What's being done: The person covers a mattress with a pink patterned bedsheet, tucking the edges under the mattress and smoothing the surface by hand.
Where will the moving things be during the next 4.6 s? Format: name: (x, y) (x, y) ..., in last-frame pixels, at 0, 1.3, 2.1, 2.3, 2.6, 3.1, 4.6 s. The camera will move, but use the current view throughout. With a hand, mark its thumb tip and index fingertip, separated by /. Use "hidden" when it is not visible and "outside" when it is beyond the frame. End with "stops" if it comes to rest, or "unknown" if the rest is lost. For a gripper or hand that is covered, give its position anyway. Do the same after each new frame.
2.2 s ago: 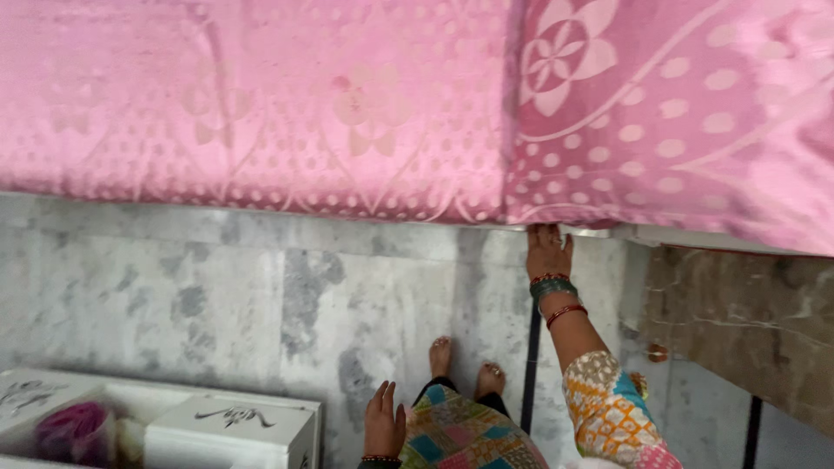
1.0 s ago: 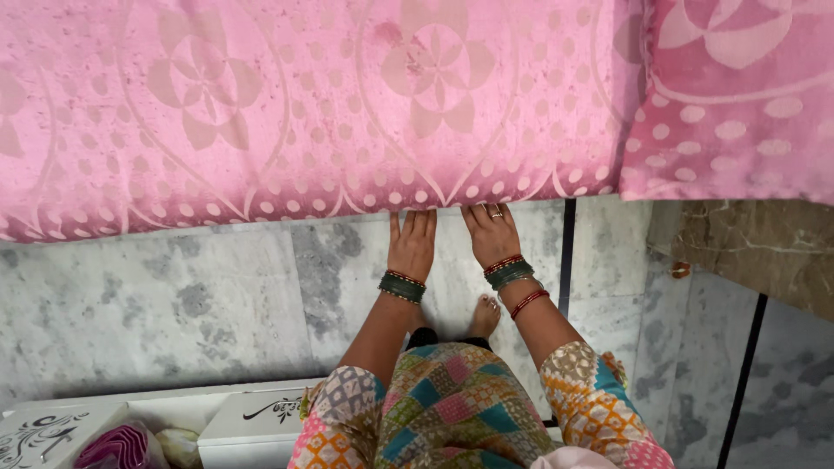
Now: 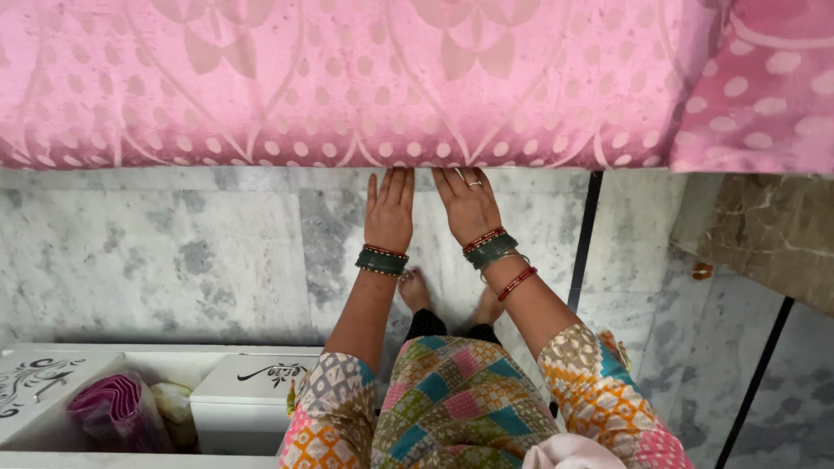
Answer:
pink patterned bedsheet: (365, 85) (317, 89) (293, 67) (273, 57) (253, 57) (276, 51) (366, 78)
left hand: (402, 197)/(406, 166) (357, 191)/(357, 167) (372, 191)/(372, 167) (341, 200)/(338, 170) (337, 188)/(333, 162) (329, 181)/(330, 164) (444, 183)/(448, 166)
right hand: (452, 194)/(437, 164) (411, 191)/(396, 162) (412, 193)/(399, 167) (370, 197)/(347, 167) (364, 191)/(344, 163) (361, 187)/(346, 169) (478, 187)/(461, 167)

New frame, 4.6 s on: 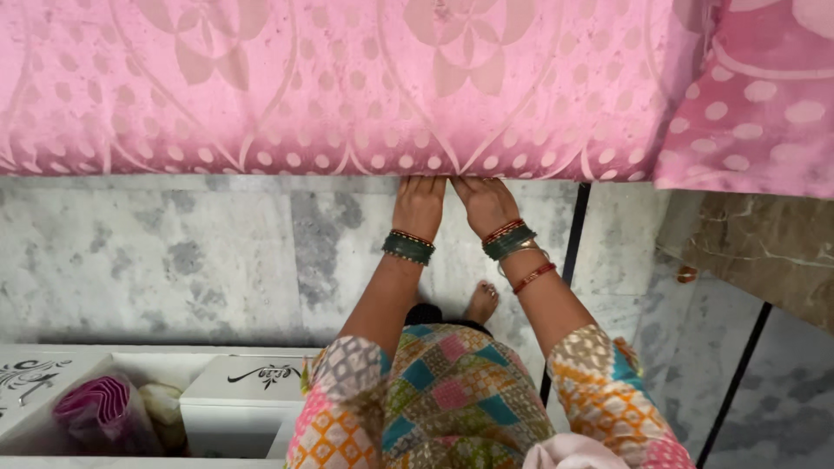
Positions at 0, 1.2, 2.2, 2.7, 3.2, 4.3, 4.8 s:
pink patterned bedsheet: (358, 89) (396, 103) (360, 96) (331, 93) (274, 88) (324, 64) (383, 54)
left hand: (436, 192)/(439, 174) (518, 194)/(526, 178) (468, 189)/(470, 183) (440, 208)/(449, 180) (307, 197)/(309, 171) (320, 198)/(317, 173) (523, 204)/(534, 184)
right hand: (469, 195)/(453, 176) (543, 192)/(541, 177) (484, 192)/(482, 182) (473, 208)/(473, 172) (351, 203)/(337, 169) (494, 218)/(489, 179) (576, 202)/(570, 179)

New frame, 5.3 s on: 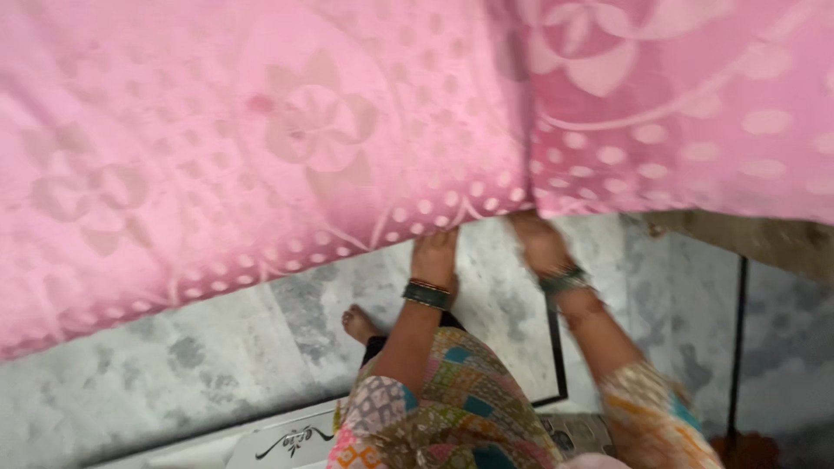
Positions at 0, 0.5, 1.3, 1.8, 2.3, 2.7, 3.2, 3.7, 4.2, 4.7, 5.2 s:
pink patterned bedsheet: (274, 137) (291, 144) (269, 159) (247, 172) (249, 160) (207, 173) (186, 171) (195, 178) (159, 184) (129, 206) (133, 196)
left hand: (452, 250)/(458, 219) (448, 247)/(455, 217) (452, 217)/(458, 203) (335, 264)/(337, 245) (338, 261)/(339, 240) (263, 310)/(250, 276) (217, 305)/(211, 279) (220, 301)/(222, 284) (210, 291)/(213, 279) (179, 320)/(164, 302) (165, 308)/(169, 300)
right hand: (527, 227)/(505, 205) (577, 172)/(571, 157) (501, 200)/(502, 202) (474, 231)/(461, 209) (470, 213)/(466, 202) (435, 237)/(435, 224) (359, 262)/(354, 248) (268, 291)/(254, 273) (262, 282)/(264, 269) (202, 309)/(192, 291) (212, 300)/(208, 289)

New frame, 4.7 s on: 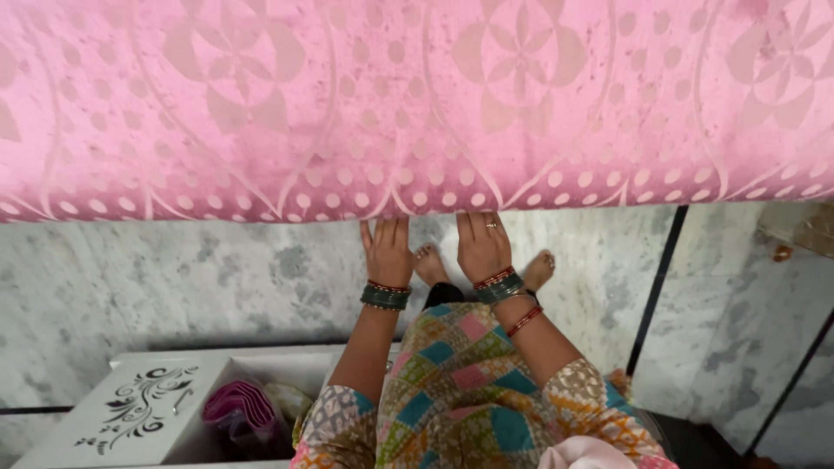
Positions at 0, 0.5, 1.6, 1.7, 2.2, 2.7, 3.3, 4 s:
pink patterned bedsheet: (417, 107) (408, 98) outside (335, 3) (308, 39) (316, 64) (237, 85) (135, 72)
left hand: (412, 239)/(406, 216) (398, 223)/(402, 216) (358, 232)/(362, 201) (346, 226)/(349, 198) (331, 231)/(339, 209) (342, 225)/(344, 210) (256, 239)/(258, 217) (194, 237)/(197, 209)
right hand: (467, 232)/(463, 212) (463, 226)/(458, 214) (426, 230)/(413, 203) (406, 251)/(396, 224) (391, 237)/(378, 205) (368, 221)/(365, 210) (328, 239)/(321, 224) (235, 238)/(229, 216)

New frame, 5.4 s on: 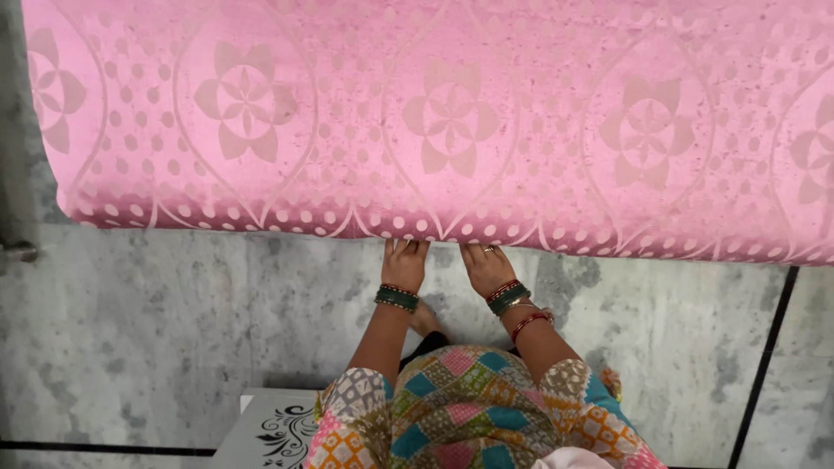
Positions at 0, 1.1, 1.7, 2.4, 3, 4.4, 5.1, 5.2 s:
pink patterned bedsheet: (437, 124) (470, 56) (361, 111) (341, 130) (350, 111) (263, 37) (287, 89) (289, 64)
left hand: (419, 250)/(425, 237) (405, 254)/(413, 240) (213, 257)/(217, 233) (227, 249)/(227, 243) (217, 250)/(213, 246) (85, 95)/(115, 87) (89, 112)/(115, 115) (78, 101)/(105, 104)
right hand: (471, 261)/(465, 240) (483, 251)/(485, 248) (284, 254)/(279, 231) (276, 247)/(287, 238) (248, 247)/(253, 249) (74, 163)/(97, 129) (103, 140)/(142, 157) (77, 129)/(121, 142)

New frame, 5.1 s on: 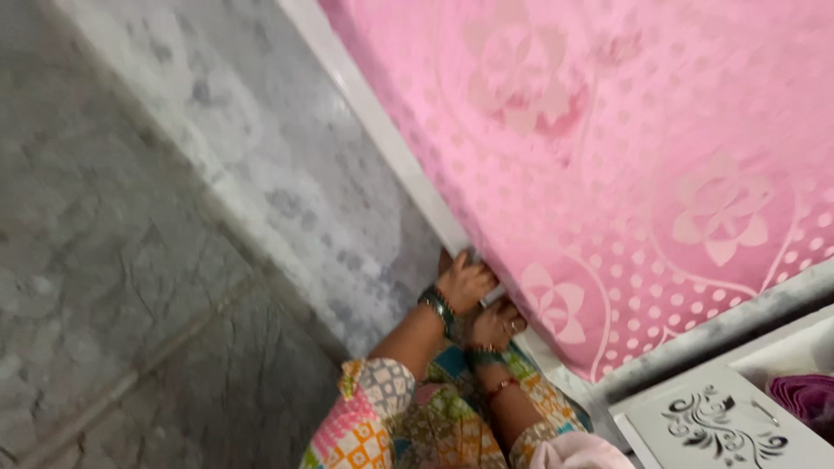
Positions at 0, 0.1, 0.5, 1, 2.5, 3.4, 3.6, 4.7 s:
pink patterned bedsheet: (619, 156) (627, 135) (624, 130) (541, 89) outside outside outside outside
left hand: (484, 287)/(495, 276) (480, 285)/(493, 273) (478, 286)/(488, 275) (361, 177)/(376, 160) outside outside outside unknown
right hand: (475, 298)/(508, 291) (472, 304)/(510, 292) (452, 304)/(483, 279) (456, 273)/(478, 264) outside outside outside outside

